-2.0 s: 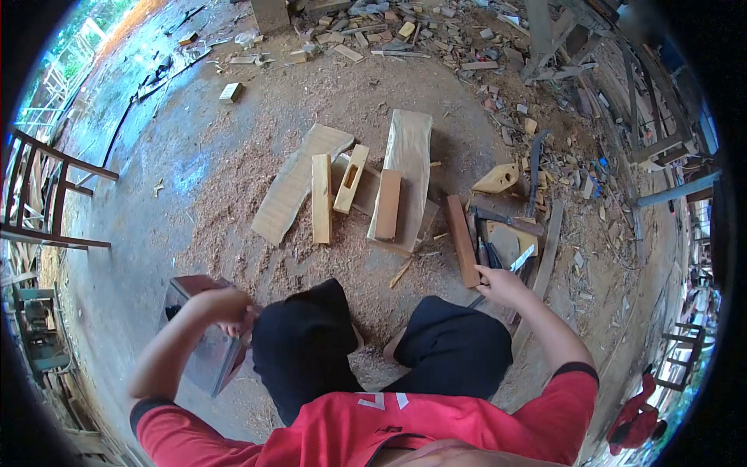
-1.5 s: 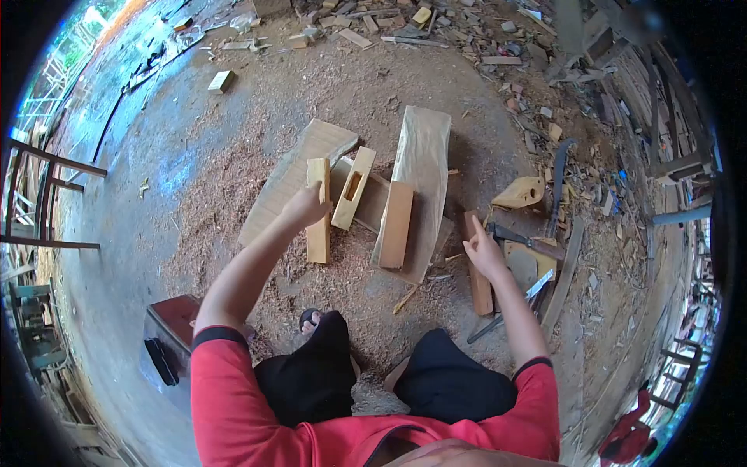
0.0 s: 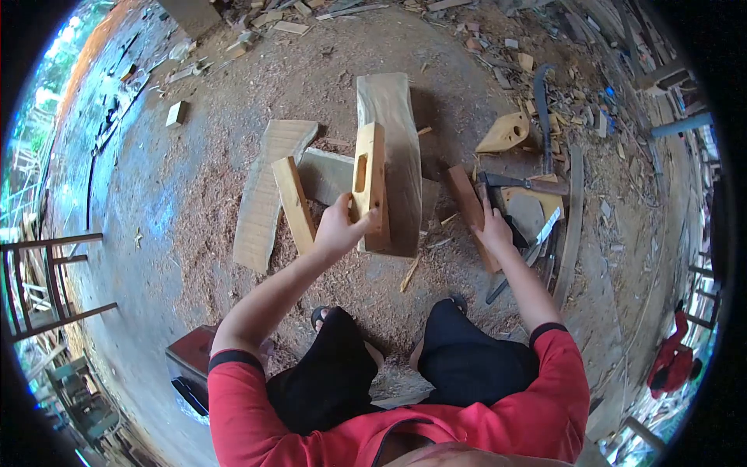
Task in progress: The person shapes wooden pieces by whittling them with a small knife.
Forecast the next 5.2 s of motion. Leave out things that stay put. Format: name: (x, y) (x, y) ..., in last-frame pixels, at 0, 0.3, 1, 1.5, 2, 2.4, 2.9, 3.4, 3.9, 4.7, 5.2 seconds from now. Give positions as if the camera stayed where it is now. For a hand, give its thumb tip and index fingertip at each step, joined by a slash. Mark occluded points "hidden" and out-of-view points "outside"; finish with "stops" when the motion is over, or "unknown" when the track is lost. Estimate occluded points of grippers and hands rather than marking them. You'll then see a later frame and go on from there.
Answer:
pale wooden block with slot: (369, 175) (367, 178) (325, 185) stops
short reddish-brown wooden block: (381, 222) (381, 222) (375, 201) (374, 174) (364, 87) (376, 171) (381, 199) (370, 88) (382, 145) (390, 140) (375, 83)
left hand: (370, 213)/(353, 198) (366, 217)/(345, 203) (372, 262)/(367, 196) (378, 235)/(370, 181) (370, 132)/(375, 112) (374, 220)/(388, 190) (374, 246)/(380, 229) (371, 126)/(371, 120) (377, 193)/(380, 181) (395, 188)/(390, 186) (380, 123)/(372, 85)
right hand: (475, 229)/(489, 198) (474, 229)/(487, 198) (375, 255)/(375, 200) (386, 228)/(383, 179) (371, 121)/(367, 96) (385, 223)/(386, 167) (390, 242)/(388, 200) (378, 124)/(375, 105) (390, 201)/(391, 146) (398, 194)/(398, 141) (384, 123)/(382, 80)

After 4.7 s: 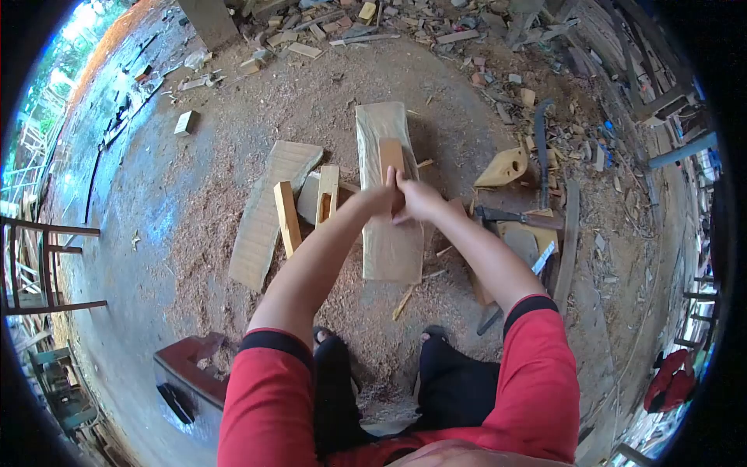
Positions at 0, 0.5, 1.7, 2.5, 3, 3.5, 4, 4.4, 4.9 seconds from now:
short reddish-brown wooden block: (392, 170) (381, 114) (398, 120) (396, 258) (391, 255) (294, 224) (299, 242) stops
left hand: (394, 217)/(389, 215) (383, 154)/(379, 115) (399, 162)/(407, 138) (393, 313)/(379, 249) (384, 283)/(353, 257) (301, 252)/(289, 232) (301, 251)/(301, 237) (302, 261)/(290, 260) (306, 270)/(294, 269)
right hand: (396, 224)/(400, 172) (388, 153)/(389, 111) (394, 149)/(399, 124) (410, 319)/(401, 253) (406, 316)/(416, 253) (423, 301)/(436, 261) (436, 303)/(445, 269) (435, 307)/(444, 274) (442, 310)/(450, 282)

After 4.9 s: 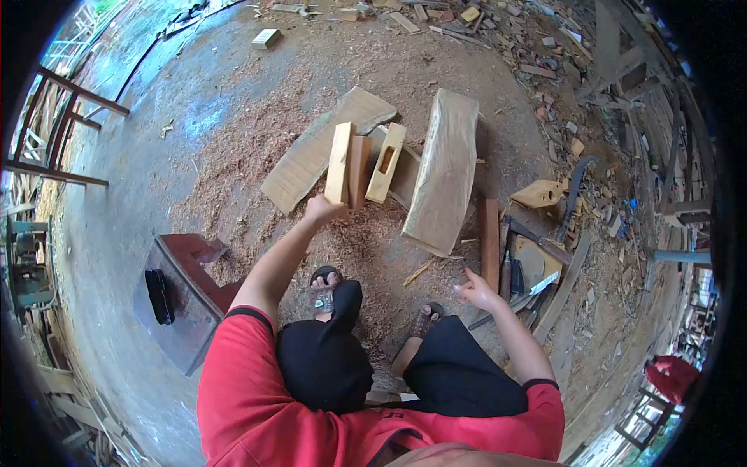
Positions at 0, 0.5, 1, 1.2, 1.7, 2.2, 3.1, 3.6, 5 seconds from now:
long pale yellow wooden block: (338, 167) (353, 142) (432, 186) (436, 194) (430, 211) (432, 213) (436, 215) stops
small knife with curved blade: hidden hidden hidden hidden hidden hidden hidden (499, 248) (461, 237)
wide thick pale wooden plank: (446, 170) (446, 171) (448, 173) (440, 189) stops
left hand: (345, 208)/(330, 204) (354, 177)/(353, 183) (417, 227)/(402, 218) (428, 235)/(408, 222) (416, 242)/(415, 212) (420, 258)/(424, 219) (452, 240)/(446, 182) (450, 242)/(443, 181) (447, 239)/(431, 177)
right hand: (455, 289)/(467, 269) (451, 234)/(443, 243) (443, 240)/(439, 239) (430, 264)/(429, 267) (477, 280)/(479, 280) (504, 283)/(512, 277) (498, 280)/(507, 280) (500, 269)/(507, 266) (459, 254)/(470, 259)

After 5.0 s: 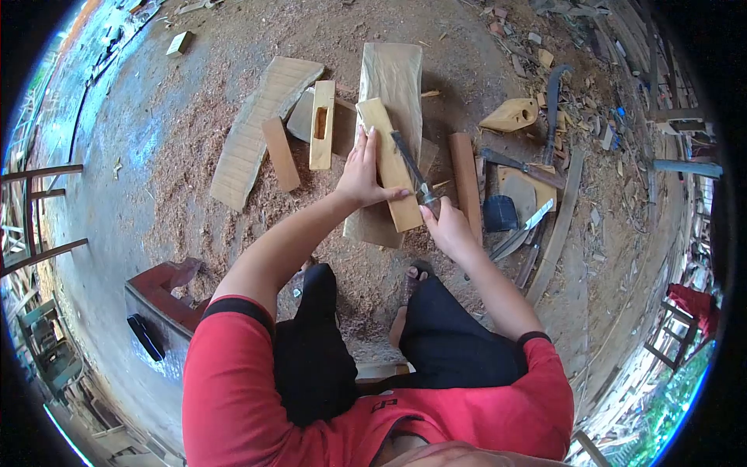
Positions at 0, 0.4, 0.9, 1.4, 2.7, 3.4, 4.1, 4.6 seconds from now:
small knife with curved blade: (423, 187) (423, 184) (420, 182) (420, 180) (422, 167) (429, 168) (428, 175) (424, 148)
right hand: (424, 208)/(440, 209) (422, 204)/(440, 205) (420, 201)/(432, 205) (420, 198)/(436, 200) (421, 184)/(439, 187) (430, 185)/(437, 196) (430, 191)/(443, 193) (427, 163)/(442, 170)

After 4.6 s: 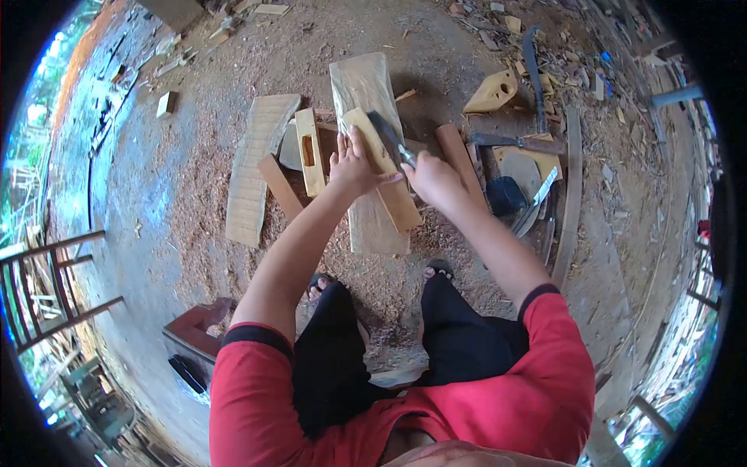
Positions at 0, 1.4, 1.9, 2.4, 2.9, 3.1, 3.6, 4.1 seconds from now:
small knife with curved blade: (404, 152) (406, 176) (407, 173) (399, 159) (402, 161) stops
right hand: (409, 166)/(428, 168) (408, 194)/(424, 199) (411, 191)/(428, 193) (402, 176)/(420, 178) (405, 177)/(424, 178) stops

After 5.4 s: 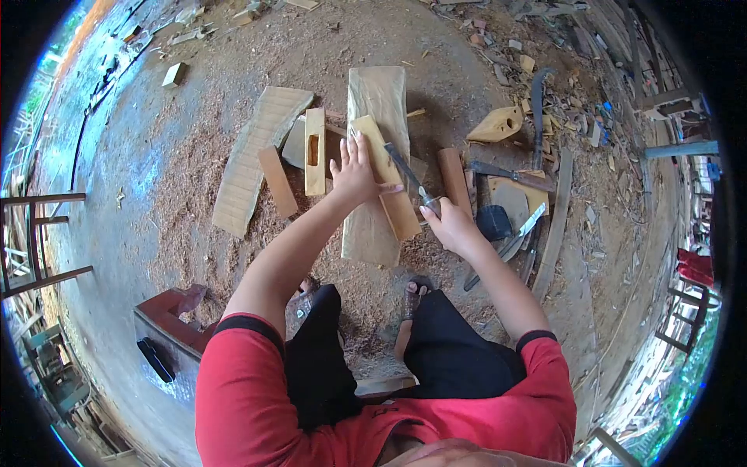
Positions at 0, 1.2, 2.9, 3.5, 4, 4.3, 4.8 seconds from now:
small knife with curved blade: (423, 193) (408, 212) (421, 216) (416, 208) (413, 201) (415, 186) (463, 230)
right hand: (424, 209)/(441, 213) (410, 232)/(425, 236) (422, 235)/(435, 237) (416, 226)/(431, 229) (415, 218)/(428, 221) (416, 202)/(433, 205) (460, 237)/(468, 243)

